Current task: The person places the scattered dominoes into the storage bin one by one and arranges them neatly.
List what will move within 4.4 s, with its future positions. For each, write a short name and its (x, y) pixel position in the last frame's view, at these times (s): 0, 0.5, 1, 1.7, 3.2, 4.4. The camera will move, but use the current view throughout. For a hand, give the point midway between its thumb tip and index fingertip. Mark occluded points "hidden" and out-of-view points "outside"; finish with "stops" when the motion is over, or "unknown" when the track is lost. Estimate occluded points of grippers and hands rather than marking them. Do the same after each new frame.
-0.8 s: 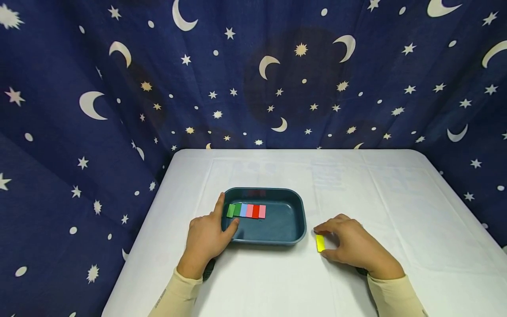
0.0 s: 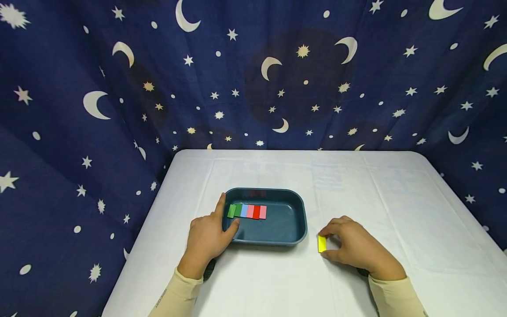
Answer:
yellow domino: (322, 244) (323, 236) (314, 202) (267, 197) (266, 212) (270, 213)
right hand: (329, 247) (333, 239) (323, 206) (275, 200) (275, 214) (295, 211)

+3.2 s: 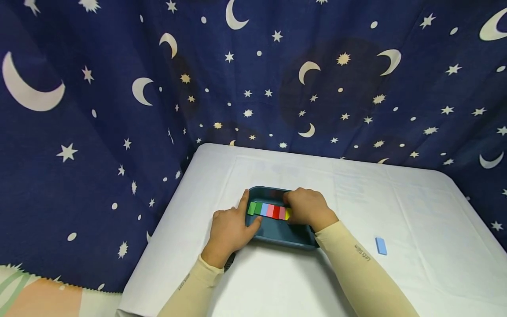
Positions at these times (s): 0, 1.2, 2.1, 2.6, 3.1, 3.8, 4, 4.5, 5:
right hand: (298, 216) (322, 216) (365, 234) (364, 237) (377, 235) (387, 244) stops

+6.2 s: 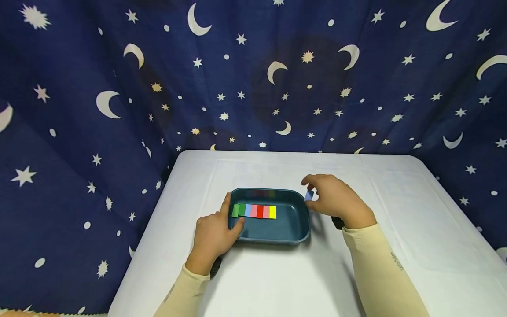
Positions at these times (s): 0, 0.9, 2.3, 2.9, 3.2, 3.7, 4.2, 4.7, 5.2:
light blue domino: (309, 195) (269, 208) (276, 212) stops
right hand: (314, 194) (274, 206) (280, 210) (289, 207) (270, 210) (252, 214) stops

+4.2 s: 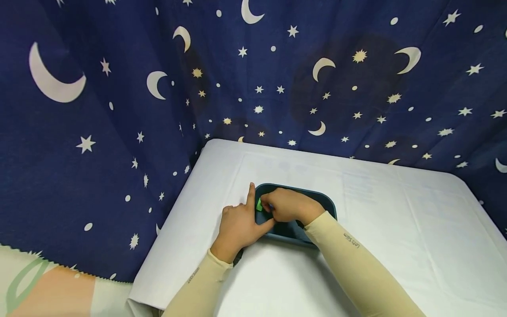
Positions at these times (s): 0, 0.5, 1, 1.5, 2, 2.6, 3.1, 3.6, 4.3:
right hand: (280, 212) (280, 210) (281, 211) (280, 211) (310, 204) (308, 210) (307, 210) (315, 205) (358, 202)

